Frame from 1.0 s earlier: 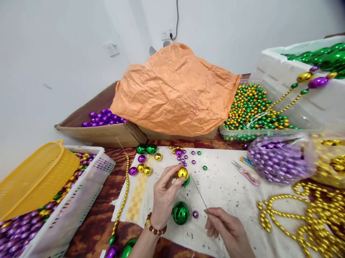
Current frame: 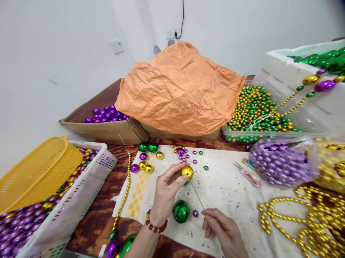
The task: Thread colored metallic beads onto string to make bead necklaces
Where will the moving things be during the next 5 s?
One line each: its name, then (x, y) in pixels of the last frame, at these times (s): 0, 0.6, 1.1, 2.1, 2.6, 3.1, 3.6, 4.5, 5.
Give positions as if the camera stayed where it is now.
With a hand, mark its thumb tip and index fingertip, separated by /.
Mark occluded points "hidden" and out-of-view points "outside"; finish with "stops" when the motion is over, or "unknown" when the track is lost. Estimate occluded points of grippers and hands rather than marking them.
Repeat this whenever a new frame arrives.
long beading needle: (198, 196) (198, 197) (195, 178) (212, 181) (208, 186) (212, 185) (222, 183) (211, 187) (209, 183)
medium gold bead: (187, 173) (191, 179) (198, 183) (216, 192) (216, 202) (219, 199) (227, 196) (217, 200) (215, 197)
small green bead: (206, 168) (206, 168) (206, 168) (206, 168) (206, 168) (206, 168) (206, 169) (206, 172) (211, 188)
left hand: (186, 176)/(185, 164) (190, 184)/(190, 170) (200, 188)/(199, 174) (201, 158)/(203, 157) (196, 162)/(200, 159) (200, 163)/(202, 160) (208, 167)/(210, 167) (209, 177)/(206, 163) (144, 155)/(141, 155)
right hand: (209, 216)/(201, 216) (205, 213)/(197, 214) (209, 205)/(202, 201) (223, 205)/(218, 207) (227, 217)/(222, 218) (229, 214)/(225, 215) (235, 211)/(231, 211) (225, 214)/(220, 212) (221, 212)/(217, 210)

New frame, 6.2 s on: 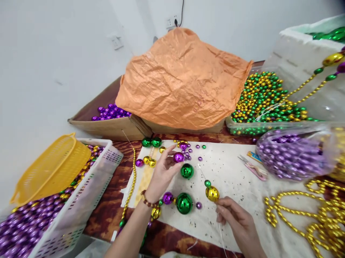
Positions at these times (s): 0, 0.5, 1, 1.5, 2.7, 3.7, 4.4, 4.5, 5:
long beading needle: (206, 180) (202, 181) (199, 184) (198, 183) (212, 174) (207, 177) (205, 178) (205, 177) (212, 176)
medium gold bead: (212, 193) (209, 196) (206, 198) (205, 198) (219, 186) (216, 191) (213, 192) (212, 191) (213, 188)
small green bead: (208, 183) (205, 186) (201, 189) (201, 188) (215, 179) (210, 181) (207, 182) (206, 181) (212, 179)
medium purple bead: (178, 157) (186, 160) (185, 159) (187, 160) (211, 169) (202, 171) (201, 171) (201, 170) (213, 167)
small gold bead: hidden hidden hidden hidden hidden (193, 154) (197, 156) (199, 158) (214, 157)
left hand: (182, 162)/(177, 147) (187, 166)/(187, 155) (184, 162)/(183, 151) (185, 163)/(184, 152) (179, 142)/(182, 138) (189, 154)/(195, 149) (195, 156)/(197, 150) (198, 158)/(199, 152) (214, 156)/(218, 153)
right hand: (220, 207)/(216, 206) (218, 208)/(214, 212) (215, 209)/(211, 213) (213, 207)/(209, 213) (225, 192)/(220, 197) (227, 199)/(222, 206) (222, 199)/(220, 208) (222, 199)/(219, 208) (219, 196)/(217, 199)

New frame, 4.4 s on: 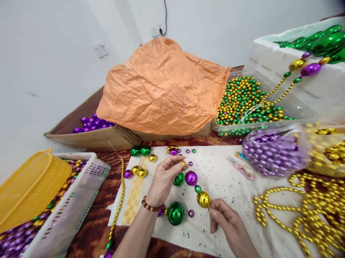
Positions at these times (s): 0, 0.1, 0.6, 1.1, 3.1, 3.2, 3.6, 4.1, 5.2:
long beading needle: (196, 185) (195, 184) (202, 182) (237, 178) hidden hidden (214, 170) (199, 185) (202, 171)
medium gold bead: (204, 199) (203, 198) (202, 196) hidden (202, 214) stops
small green bead: (198, 189) (197, 188) (202, 185) hidden (210, 214) stops
medium purple bead: (191, 178) (191, 177) (202, 174) hidden (221, 216) stops
small gold bead: (184, 164) (186, 166) (202, 163) (230, 184) (233, 215) stops
large green bead: (179, 179) (179, 179) (179, 179) (179, 179) (179, 176) (180, 178) (183, 175) (178, 159) (204, 180)
left hand: (183, 164)/(184, 158) (185, 166)/(186, 160) (201, 162)/(206, 159) (234, 188)/(238, 187) (178, 184)/(188, 178) (181, 185)/(187, 171) (183, 173)/(184, 163) (171, 154)/(178, 153) (204, 185)/(201, 166)
right hand: (213, 206)/(212, 216) (212, 206)/(211, 216) (209, 203)/(208, 206) (237, 181)/(235, 182) unknown

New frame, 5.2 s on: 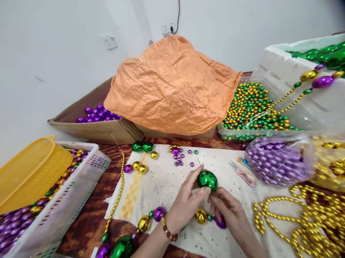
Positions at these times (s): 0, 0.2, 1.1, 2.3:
long beading needle: (204, 172) (214, 174) (202, 183) hidden
large green bead: (207, 181) (216, 180) (207, 187) hidden
small lilac bead: hidden hidden (183, 164) (229, 173)
left hand: (207, 186)/(204, 167) (188, 169)/(192, 163) (182, 164)/(185, 161) (234, 173)/(237, 180)
right hand: (213, 197)/(210, 202) (221, 196)/(217, 200) (219, 201)/(213, 199) (238, 168)/(234, 164)

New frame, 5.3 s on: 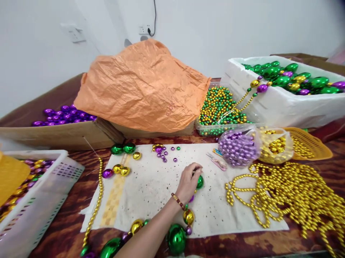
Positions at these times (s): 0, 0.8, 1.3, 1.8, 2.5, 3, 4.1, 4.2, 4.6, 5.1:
long beading needle: hidden (211, 68) (177, 160) (174, 182) (170, 189) (169, 184) (175, 171) (172, 173) (170, 177) (168, 178)
small gold bead: (195, 192) (195, 203) (195, 203) hidden hidden hidden hidden hidden hidden hidden
large green bead: (199, 182) (217, 203) stops
medium gold bead: (125, 171) (125, 171) (125, 175) (150, 168) (155, 162) (158, 164) (181, 181) (178, 183) (176, 187) (174, 188)
small green bead: (178, 148) (178, 148) (178, 148) (178, 148) (178, 148) (178, 148) (167, 151) (163, 156) (157, 159) (156, 162)
left hand: (200, 170)/(204, 170) (158, 169)/(161, 166) (126, 179)/(129, 168) (147, 165)/(150, 162) (151, 160)/(154, 158) (155, 163)/(158, 156) (167, 149)/(171, 148) (161, 154)/(165, 152) (155, 157)/(160, 155) (154, 160)/(158, 159)

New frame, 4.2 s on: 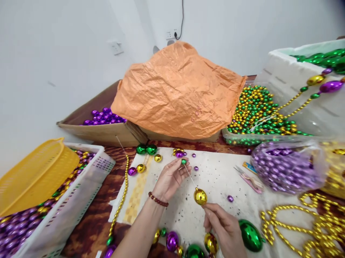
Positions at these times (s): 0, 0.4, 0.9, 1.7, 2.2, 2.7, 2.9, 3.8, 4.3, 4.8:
long beading needle: (194, 183) (191, 187) (188, 187) (195, 181) (191, 183) (187, 187) (187, 187) (198, 184) (213, 179) (204, 180)
medium gold bead: (200, 196) (197, 200) (194, 201) (199, 198) (200, 200) (197, 206) (197, 205) (205, 199) (218, 194) (211, 196)
small green bead: (184, 162) (178, 166) (176, 168) (197, 184) (193, 188) (189, 193) (190, 192) (200, 188) (214, 184) (206, 185)
medium purple bead: (132, 171) (132, 171) (132, 171) (130, 174) (170, 171) (173, 163) (175, 164) (196, 178) (211, 173) (202, 175)
left hand: (182, 161)/(187, 159) (176, 164)/(181, 162) (175, 167)/(179, 165) (133, 175)/(133, 169) (168, 172)/(171, 162) (171, 165)/(172, 158) (172, 167)/(173, 158) (190, 179)/(188, 161) (190, 161)/(194, 157) (175, 156)/(177, 154)
right hand: (207, 210)/(202, 211) (204, 213)/(199, 213) (202, 213)/(198, 214) (205, 215)/(200, 214) (207, 212)/(204, 216) (205, 218)/(200, 220) (205, 217)/(201, 220) (211, 206)/(208, 212) (224, 202)/(221, 208) (218, 203)/(215, 210)

